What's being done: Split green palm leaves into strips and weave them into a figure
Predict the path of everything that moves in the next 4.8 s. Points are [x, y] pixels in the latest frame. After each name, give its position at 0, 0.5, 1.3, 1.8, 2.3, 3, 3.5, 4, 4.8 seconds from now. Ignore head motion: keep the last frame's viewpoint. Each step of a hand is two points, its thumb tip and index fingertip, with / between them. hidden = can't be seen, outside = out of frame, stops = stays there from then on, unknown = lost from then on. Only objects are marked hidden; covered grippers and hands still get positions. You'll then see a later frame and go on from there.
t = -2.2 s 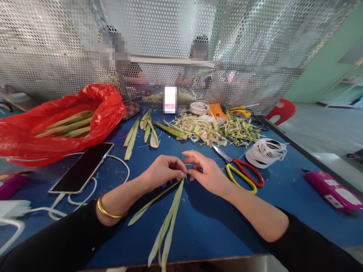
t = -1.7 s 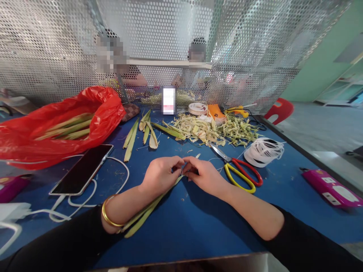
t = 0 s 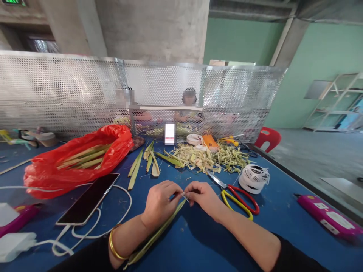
bundle of split green palm leaf strips: [166, 224] [165, 220] [168, 228] [169, 229] [172, 219] [161, 214] [155, 204] [153, 206] [156, 190]
scissors with red and yellow handles: [229, 192] [229, 192] [229, 192] [229, 192] [229, 192] [229, 192] [226, 190] [249, 199] [196, 247]
left hand: [182, 192]/[181, 197] [179, 191]/[180, 195] [182, 191]/[180, 194] [181, 188]/[180, 194] [189, 199]/[188, 202] [185, 188]/[177, 196] [180, 182]/[173, 186] [178, 182]/[169, 190] [171, 181]/[170, 186]
right hand: [184, 194]/[185, 197] [188, 190]/[190, 194] [185, 195]/[187, 201] [182, 196]/[184, 198] [189, 186]/[188, 190] [182, 205]/[176, 207] [242, 204]/[235, 190] [244, 205]/[237, 184] [225, 225]/[182, 244]

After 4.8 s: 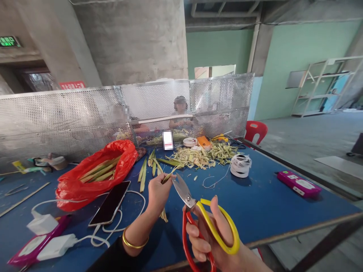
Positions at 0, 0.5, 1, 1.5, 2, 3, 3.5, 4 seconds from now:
bundle of split green palm leaf strips: [164, 185] [166, 185] [167, 183] [178, 164] [169, 167] [163, 192] [165, 192] [169, 194]
scissors with red and yellow handles: [197, 213] [195, 208] [198, 205] [218, 200] [211, 197] [211, 161] [215, 163] [209, 162]
left hand: [174, 176]/[174, 180] [174, 179]/[175, 183] [176, 179]/[176, 182] [192, 150]/[190, 150] [184, 150]/[179, 154] [168, 169]/[164, 174] [170, 170]/[166, 174] [167, 166]/[174, 171]
right hand: [214, 196]/[187, 212] [206, 191]/[185, 205] [201, 191]/[186, 202] [227, 208]/[219, 194] [219, 204]/[211, 191] [208, 165]/[211, 168] [213, 167]/[213, 168] [206, 162]/[205, 160]

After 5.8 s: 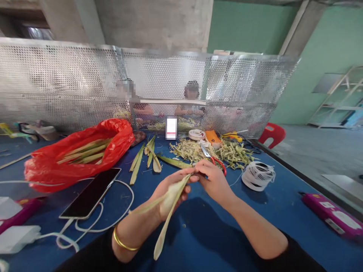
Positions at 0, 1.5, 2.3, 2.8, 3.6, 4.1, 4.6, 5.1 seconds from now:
bundle of split green palm leaf strips: [173, 198] [188, 189] [189, 181] [188, 180] [174, 174] [178, 180] [192, 190] [193, 189]
left hand: [191, 175]/[196, 171] [197, 184]/[199, 188] [196, 180]/[199, 186] [192, 177]/[197, 182] [178, 167]/[182, 167] [182, 169]/[188, 171] [196, 187]/[201, 183] [194, 182]/[200, 182]
right hand: [196, 174]/[193, 177] [196, 177]/[194, 176] [194, 173]/[195, 173] [199, 167]/[202, 171] [189, 183]/[190, 188] [214, 160]/[203, 167] [193, 172]/[194, 178] [196, 169]/[196, 175]

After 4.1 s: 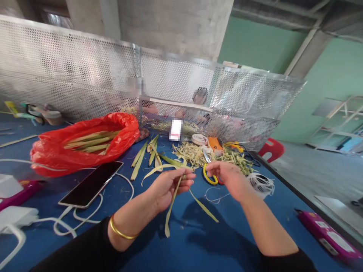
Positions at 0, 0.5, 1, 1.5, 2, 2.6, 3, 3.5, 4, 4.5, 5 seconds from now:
bundle of split green palm leaf strips: [181, 180] [194, 191] [196, 190] [197, 189] [193, 188] [182, 183] [178, 182] [187, 183] [193, 183] [191, 180] [200, 188]
left hand: [186, 169]/[191, 172] [199, 189]/[203, 186] [197, 183]/[202, 184] [199, 185]/[202, 188] [201, 192]/[203, 197] [190, 174]/[191, 180] [187, 175]/[190, 176] [192, 179]/[194, 180] [193, 177]/[196, 178] [191, 173]/[192, 177] [204, 190]/[204, 195]
right hand: [220, 165]/[208, 170] [197, 174]/[197, 180] [201, 171]/[200, 177] [200, 173]/[199, 180] [195, 178]/[195, 177] [183, 207]/[180, 207] [179, 209]/[170, 203] [194, 188]/[190, 189] [191, 179]/[194, 186] [197, 186]/[191, 185] [200, 178]/[204, 190]

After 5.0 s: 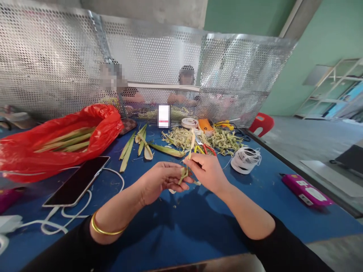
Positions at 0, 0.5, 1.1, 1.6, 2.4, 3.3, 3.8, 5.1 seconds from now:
bundle of split green palm leaf strips: [185, 171] [180, 163] [180, 167] [180, 167] [181, 168] [181, 167] [185, 177] [198, 189]
left hand: [189, 172]/[190, 176] [179, 163]/[183, 164] [185, 167]/[187, 170] [182, 166]/[187, 169] [178, 165]/[184, 168] [179, 164]/[184, 167] [191, 180]/[193, 183] [203, 193]/[204, 195]
right hand: [185, 161]/[190, 172] [198, 158]/[189, 157] [208, 144]/[198, 143] [192, 159]/[190, 164] [197, 166]/[205, 173] [189, 164]/[190, 166] [182, 171]/[187, 174] [195, 151]/[197, 158]

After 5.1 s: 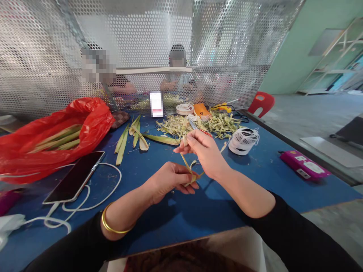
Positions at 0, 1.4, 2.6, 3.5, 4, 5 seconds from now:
bundle of split green palm leaf strips: [192, 175] [165, 145] [161, 146] [167, 151] [176, 156] [181, 168]
left hand: [197, 178]/[199, 179] [166, 145]/[172, 141] [163, 143]/[170, 142] [177, 156]/[182, 152] [182, 157]/[185, 157] [192, 167]/[191, 177]
right hand: [186, 137]/[189, 143] [172, 155]/[176, 160] [176, 172]/[181, 177] [182, 147]/[181, 145] [178, 149]/[181, 152] [175, 155]/[179, 158]

